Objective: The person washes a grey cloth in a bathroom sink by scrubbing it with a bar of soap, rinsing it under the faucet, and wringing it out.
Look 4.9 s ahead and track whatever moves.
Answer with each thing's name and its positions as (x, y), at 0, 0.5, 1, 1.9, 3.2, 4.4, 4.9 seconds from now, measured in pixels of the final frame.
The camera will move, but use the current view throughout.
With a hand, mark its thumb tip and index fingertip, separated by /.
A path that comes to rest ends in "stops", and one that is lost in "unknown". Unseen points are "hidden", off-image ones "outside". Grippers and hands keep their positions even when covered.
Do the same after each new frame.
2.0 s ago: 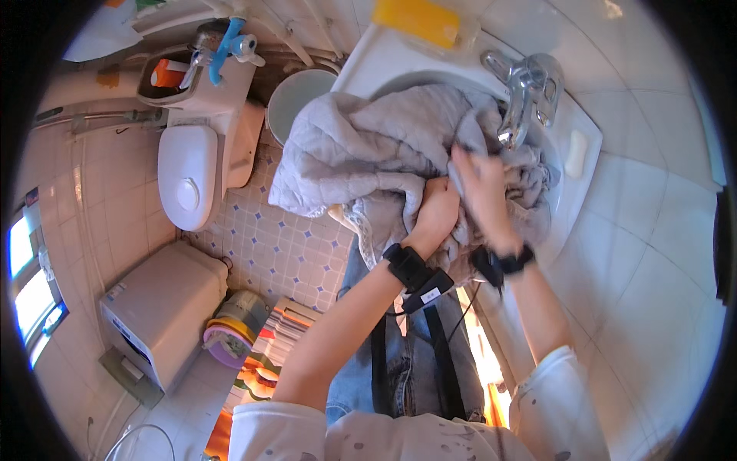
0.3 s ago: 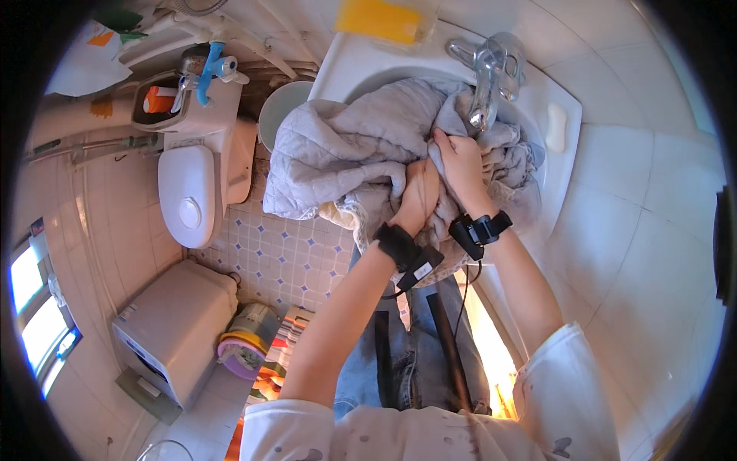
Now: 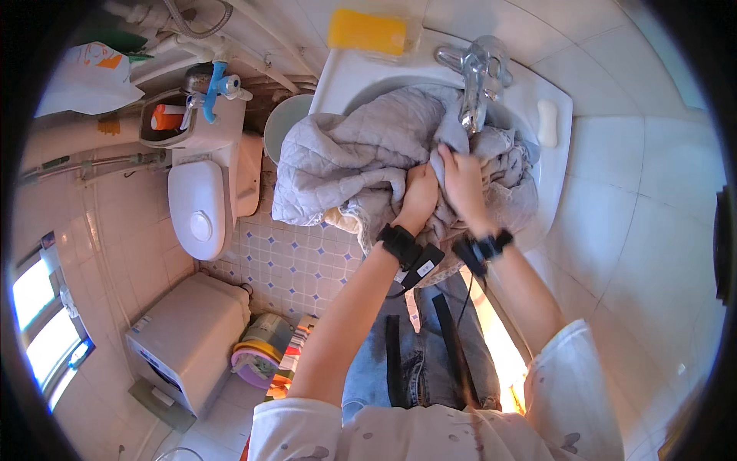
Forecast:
grey quilted cloth: (397, 171) (405, 174) (415, 179) (444, 198) (404, 178) stops
white bar of soap: (548, 122) (548, 122) (548, 122) (548, 122) (543, 119) (479, 193) (488, 187)
left hand: (430, 160)/(435, 175) (444, 190)/(428, 197) (458, 261)/(461, 215) (432, 253)/(458, 223) (452, 210)/(453, 199) (454, 206)/(462, 215) (451, 207)/(459, 217)
right hand: (437, 152)/(441, 173) (508, 172)/(501, 190) (509, 202)/(517, 190) (527, 221)/(528, 215) (535, 125)/(557, 108) (477, 201)/(493, 172) (486, 198)/(497, 171)

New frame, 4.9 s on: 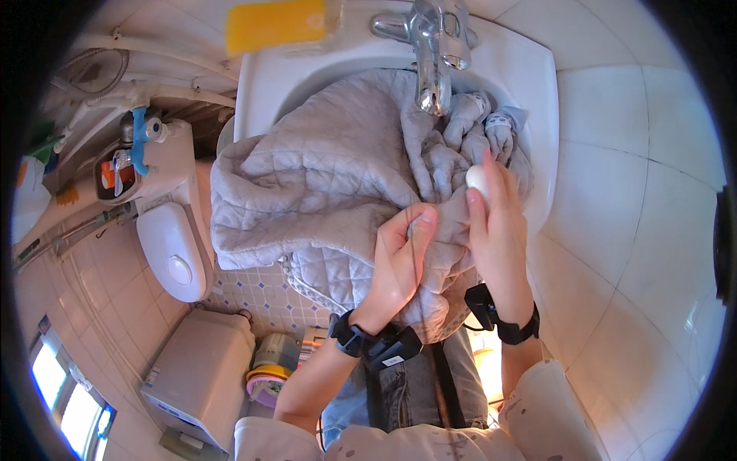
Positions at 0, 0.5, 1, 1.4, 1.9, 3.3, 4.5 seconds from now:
grey quilted cloth: (368, 190) (370, 189) (371, 189) (373, 191) (378, 188) (389, 186) (361, 192)
white bar of soap: (477, 184) (488, 208) (482, 212) (474, 219) (493, 204) (535, 91) (535, 91)
left hand: (432, 215)/(445, 224) (430, 214)/(439, 228) (433, 218)/(437, 230) (431, 221)/(435, 232) (432, 223)/(438, 234) (428, 226)/(437, 243) (410, 160)/(432, 188)
right hand: (475, 194)/(486, 158) (488, 222)/(490, 176) (474, 222)/(471, 181) (478, 217)/(468, 184) (502, 203)/(489, 180) (468, 212)/(479, 219) (420, 177)/(436, 194)

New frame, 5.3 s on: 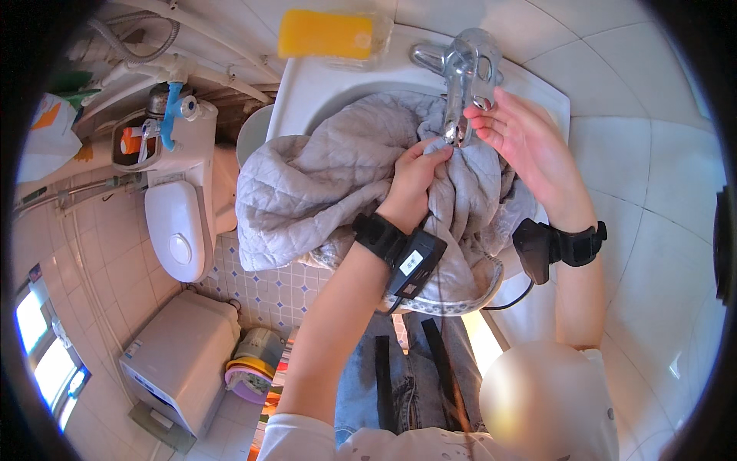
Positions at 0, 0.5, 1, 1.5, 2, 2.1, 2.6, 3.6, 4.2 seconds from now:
grey quilted cloth: (380, 190) (373, 194) (378, 192) (375, 193) (367, 197) (367, 202) (369, 192) (367, 195) (372, 191)
left hand: (448, 151)/(453, 141) (449, 159)/(454, 151) (414, 192)/(428, 215) (417, 183)/(432, 215) (414, 181)/(428, 215) (418, 186)/(431, 212) (428, 181)/(446, 203) (431, 178)/(448, 206) (433, 177)/(447, 201)
right hand: (505, 93)/(485, 100) (497, 112)/(485, 116) (433, 206)/(449, 223) (429, 186)/(436, 198) (418, 196)/(434, 213) (425, 193)/(439, 211) (429, 167)/(441, 186) (444, 168)/(453, 194) (441, 198)/(448, 215)

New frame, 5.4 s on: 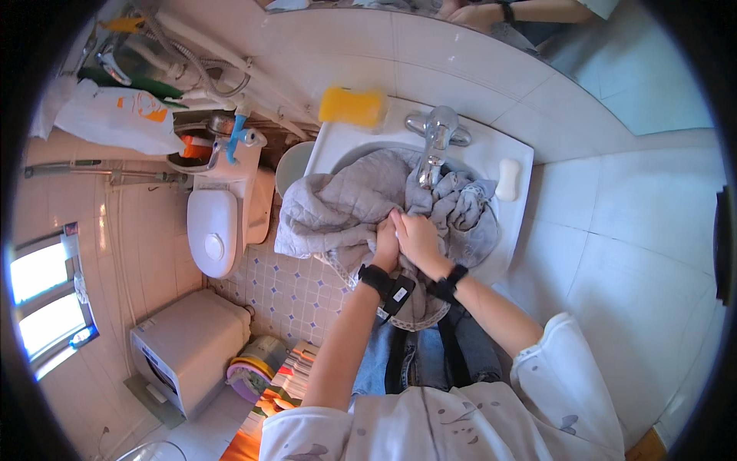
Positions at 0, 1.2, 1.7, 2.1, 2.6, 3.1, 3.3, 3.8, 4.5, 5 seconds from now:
grey quilted cloth: (386, 213) (400, 233) (386, 230) (386, 232) (382, 228) (376, 226) (372, 225) (376, 224) stops
left hand: (396, 210)/(408, 218) (440, 256)/(450, 227) (327, 232)/(319, 218) (471, 249)/(456, 214) (453, 219)/(432, 200) (433, 213)/(436, 220) (428, 213)/(436, 228) (441, 230)/(429, 209) (436, 220)/(444, 215) (429, 216)/(438, 212)
right hand: (396, 214)/(404, 228) (519, 217)/(496, 208) (500, 215)/(477, 206) (498, 212)/(471, 208) (467, 216)/(473, 195) (439, 216)/(435, 218) (435, 213)/(428, 223) (449, 209)/(454, 206) (504, 179)/(523, 162) (504, 177)/(515, 158)

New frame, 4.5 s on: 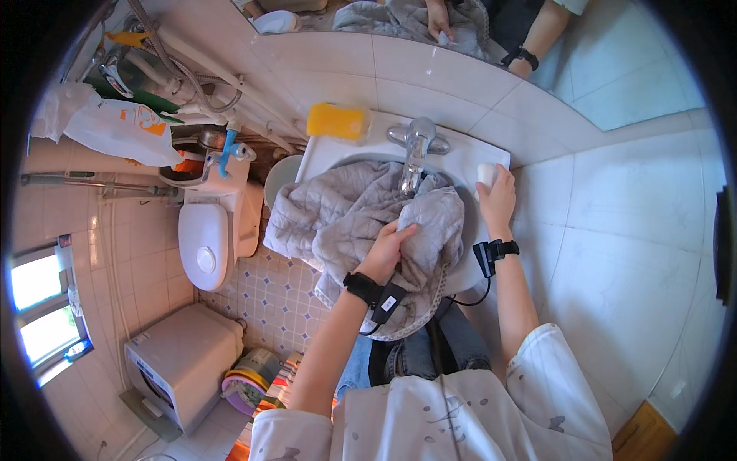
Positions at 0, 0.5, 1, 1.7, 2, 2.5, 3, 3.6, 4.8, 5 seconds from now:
grey quilted cloth: (371, 230) (366, 232) (363, 231) (373, 236) (372, 235) (366, 237) (371, 237) (373, 239) (389, 239) (387, 237)
white bar of soap: (487, 176) (486, 174) (443, 213) (451, 238) (453, 247) (458, 263) (465, 267) (473, 271) (464, 294) (479, 240)
left hand: (418, 225)/(425, 221) (412, 221)/(420, 218) (427, 238)/(441, 232) (468, 254)/(460, 226) (469, 254)/(467, 228) (459, 244)/(455, 216) (465, 243)/(453, 218) (439, 256)/(442, 230) (472, 249)/(462, 240) (474, 246)/(466, 253)
right hand: (482, 184)/(500, 166) (483, 181)/(493, 163) (437, 216)/(444, 196) (467, 222)/(456, 215) (473, 229)/(459, 223) (463, 231)/(451, 225) (465, 229)/(453, 220) (474, 250)/(469, 235) (475, 280)/(481, 263) (480, 237)/(477, 221)

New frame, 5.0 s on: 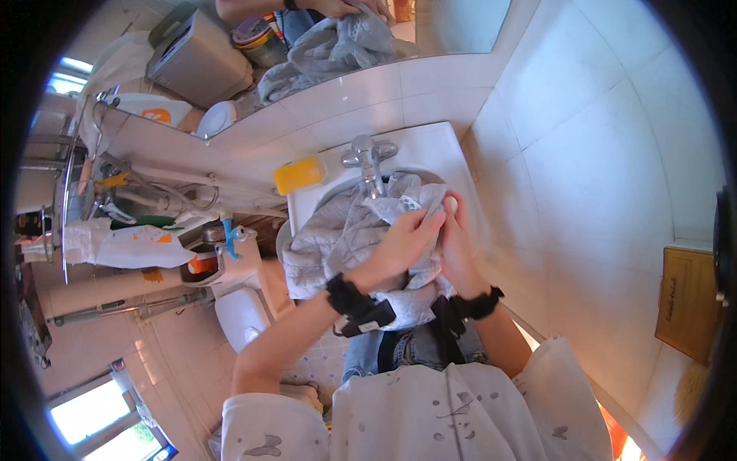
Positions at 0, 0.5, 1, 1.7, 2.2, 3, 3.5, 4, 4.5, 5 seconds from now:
grey quilted cloth: (368, 244) (359, 244) (357, 246) (363, 253) (364, 250) (357, 251) (357, 252) (362, 248) (373, 230) (361, 243)
white bar of soap: (448, 207) (426, 213) (405, 218) (429, 134) (435, 146) stops
left hand: (437, 214)/(438, 224) (409, 212)/(410, 221) (392, 211)/(398, 222) (386, 261)/(391, 257) (348, 251)/(351, 237) (381, 234)/(397, 237) (385, 235)/(400, 235) (399, 250)/(375, 232) (408, 244)/(412, 225) (401, 222)/(388, 207)
right hand: (444, 205)/(438, 194) (418, 215)/(411, 208) (407, 214)/(401, 198) (429, 144)/(419, 126) (420, 227)/(417, 228) (383, 236)/(396, 247) (383, 249)/(397, 257) (427, 203)/(426, 206) (461, 170)/(453, 161) (452, 242)/(450, 250)

